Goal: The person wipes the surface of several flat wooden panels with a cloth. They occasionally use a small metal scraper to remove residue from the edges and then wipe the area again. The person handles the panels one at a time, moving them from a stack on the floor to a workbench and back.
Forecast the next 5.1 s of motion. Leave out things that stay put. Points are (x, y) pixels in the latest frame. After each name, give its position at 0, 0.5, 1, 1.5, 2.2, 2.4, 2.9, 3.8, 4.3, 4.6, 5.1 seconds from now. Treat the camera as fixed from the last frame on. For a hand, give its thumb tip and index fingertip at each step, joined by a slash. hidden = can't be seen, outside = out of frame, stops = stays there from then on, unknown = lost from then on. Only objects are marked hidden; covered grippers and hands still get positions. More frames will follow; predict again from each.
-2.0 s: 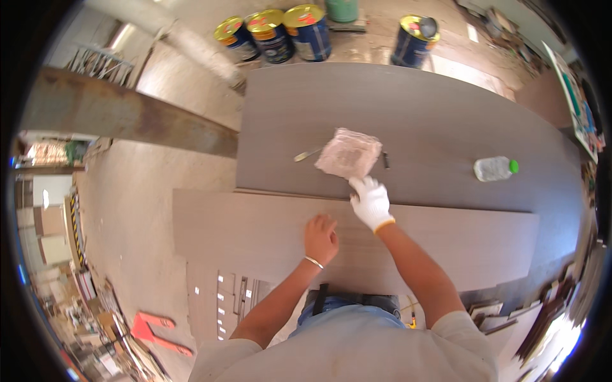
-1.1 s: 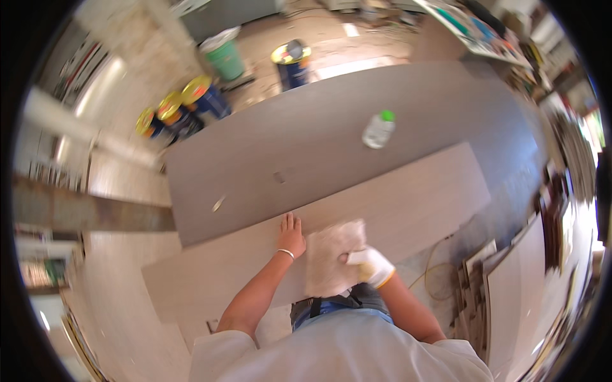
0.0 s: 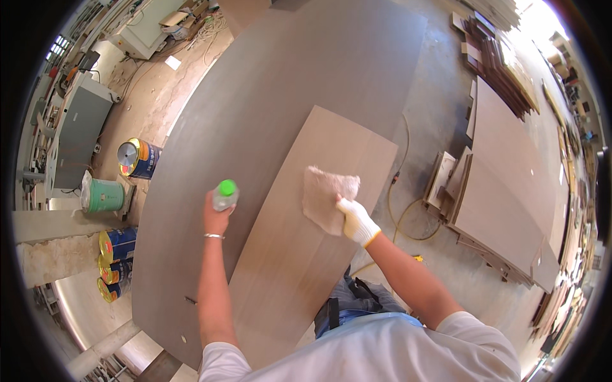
folded pinkish cloth: (328, 199) (331, 159) (294, 169) (420, 155) (338, 118) (319, 110) (311, 112) (387, 137) (299, 117) (275, 181) (370, 162)
clear plastic bottle with green cap: (225, 196) (263, 176) (248, 184) (221, 196) stops
left hand: (236, 205)/(222, 190) (272, 176)/(273, 171) (244, 194)/(242, 181) (247, 235)/(223, 236) (294, 254)/(269, 245) (293, 252)/(270, 243) stops
right hand: (334, 197)/(329, 193) (342, 154)/(326, 160) (320, 157)/(298, 160) (408, 169)/(411, 164) (324, 124)/(326, 120) (315, 126)/(316, 113) (304, 129)/(303, 119) (379, 161)/(382, 142) (290, 135)/(287, 130) (273, 188)/(273, 185) (368, 185)/(368, 179)

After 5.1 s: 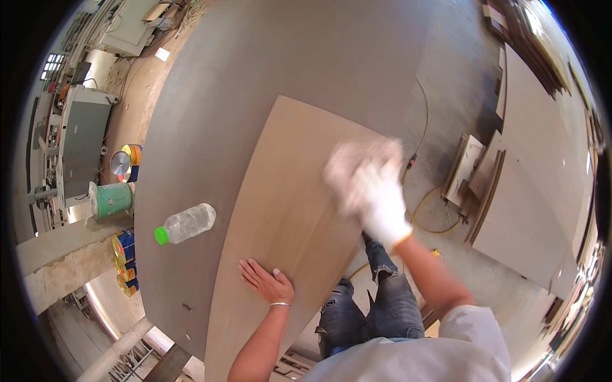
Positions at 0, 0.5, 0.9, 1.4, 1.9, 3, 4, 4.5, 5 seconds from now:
folded pinkish cloth: (361, 172) (380, 186) (314, 294) (235, 245) (218, 284) outside outside outside (271, 363)
left hand: (274, 268)/(249, 258) (278, 256)/(252, 247) (252, 296)/(239, 282) (264, 341)/(249, 335) (275, 331)/(257, 324) (253, 364)/(241, 360) (241, 361)/(235, 355) (279, 368)/(265, 361) (295, 381)/(291, 375)
right hand: (362, 199)/(362, 192) (370, 222)/(367, 202) (328, 307)/(321, 300) (245, 259)/(235, 254) (242, 296)/(222, 292) outside outside outside (279, 365)/(271, 364)

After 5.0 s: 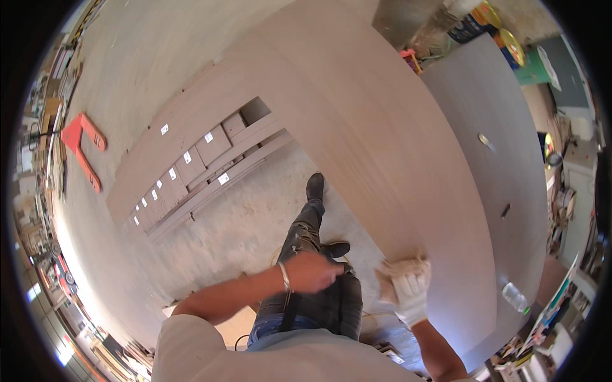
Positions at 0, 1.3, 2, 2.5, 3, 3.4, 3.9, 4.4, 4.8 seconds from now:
folded pinkish cloth: (402, 278) (448, 306) (437, 325) (428, 303) (462, 336) (488, 300) (493, 320) (501, 306) (507, 300)
left hand: (329, 278)/(338, 269) (368, 160)/(384, 139) (389, 189)/(411, 172) (456, 273)/(469, 271) (468, 248)/(480, 233) (463, 246)/(471, 231) (465, 279)/(477, 271) (481, 310)/(492, 302) (481, 312)/(490, 303)
right hand: (393, 287)/(396, 272) (434, 307)/(440, 302) (424, 323)/(432, 322) (413, 313)/(427, 309) (458, 332)/(462, 331) (483, 303)/(483, 303) (489, 316)/(495, 316) (504, 305)/(505, 304) (491, 332)/(499, 330)

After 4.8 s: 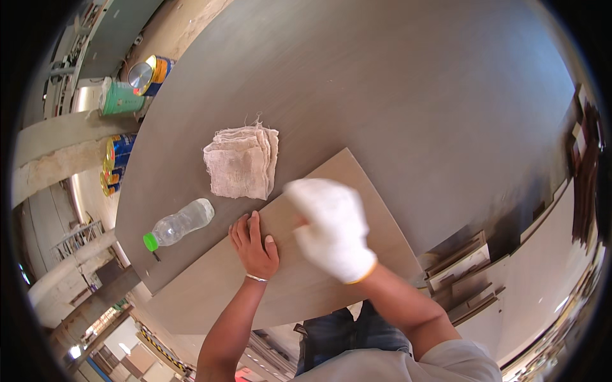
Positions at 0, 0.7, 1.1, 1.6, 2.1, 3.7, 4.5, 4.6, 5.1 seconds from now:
long brown wooden panel: (258, 286) (258, 286) (258, 286) (258, 286) (258, 286) (258, 286) (272, 261) (268, 260) (225, 285)
left hand: (269, 236)/(255, 212) (273, 242)/(259, 218) (275, 243)/(261, 218) (274, 242)/(261, 218) (275, 242)/(263, 219) (270, 238)/(255, 213) (289, 310)/(278, 293) (282, 314)/(270, 298) (221, 322)/(209, 310)
right hand: (311, 215)/(297, 191) (374, 163)/(371, 160) (372, 159)/(373, 158) (378, 168)/(375, 169) (373, 166)/(372, 166) (386, 198)/(382, 193) (400, 260)/(409, 246) (395, 261)/(403, 249) (388, 268)/(382, 259)

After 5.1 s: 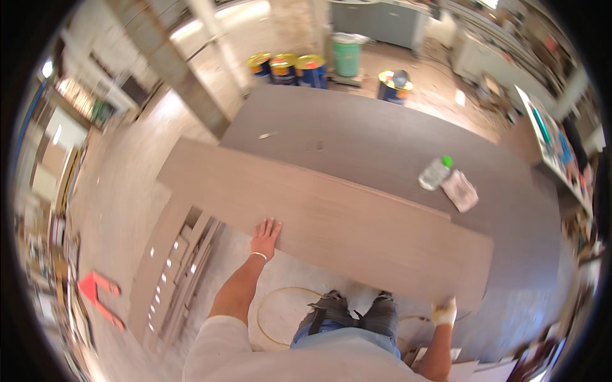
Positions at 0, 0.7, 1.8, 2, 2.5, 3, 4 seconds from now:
long brown wooden panel: (330, 222) (289, 219) (183, 259) (164, 281) (153, 288) (167, 286) (161, 270)
left hand: (269, 240)/(278, 221) (247, 220)/(256, 205) (160, 266)/(158, 263) (150, 293)/(148, 291) (147, 334)/(146, 330) (154, 324)/(154, 321) (172, 310)/(174, 308)
right hand: (454, 295)/(449, 291) (418, 308)/(407, 308) (375, 232)/(371, 246) (275, 212)/(277, 230) (157, 203)/(166, 209) (178, 221)/(182, 225) (188, 274)/(189, 275)

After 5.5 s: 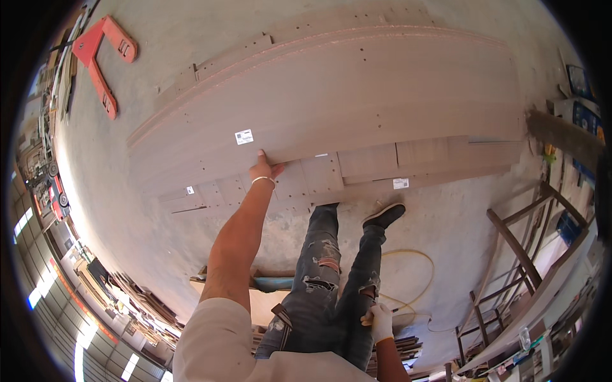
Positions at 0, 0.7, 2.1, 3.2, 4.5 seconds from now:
folded pinkish cloth: hidden hidden (520, 353) (511, 359) (497, 363)
long brown wooden panel: (316, 105) (368, 86) hidden hidden hidden
left hand: (260, 147)/(269, 157) (310, 73)/(289, 56) (523, 281)/(535, 275) (506, 325)/(515, 322) (506, 324)/(517, 321)
right hand: (373, 307)/(371, 310) (357, 301)/(356, 303) (478, 334)/(479, 327) (506, 349)/(508, 344) (489, 345)/(491, 347)

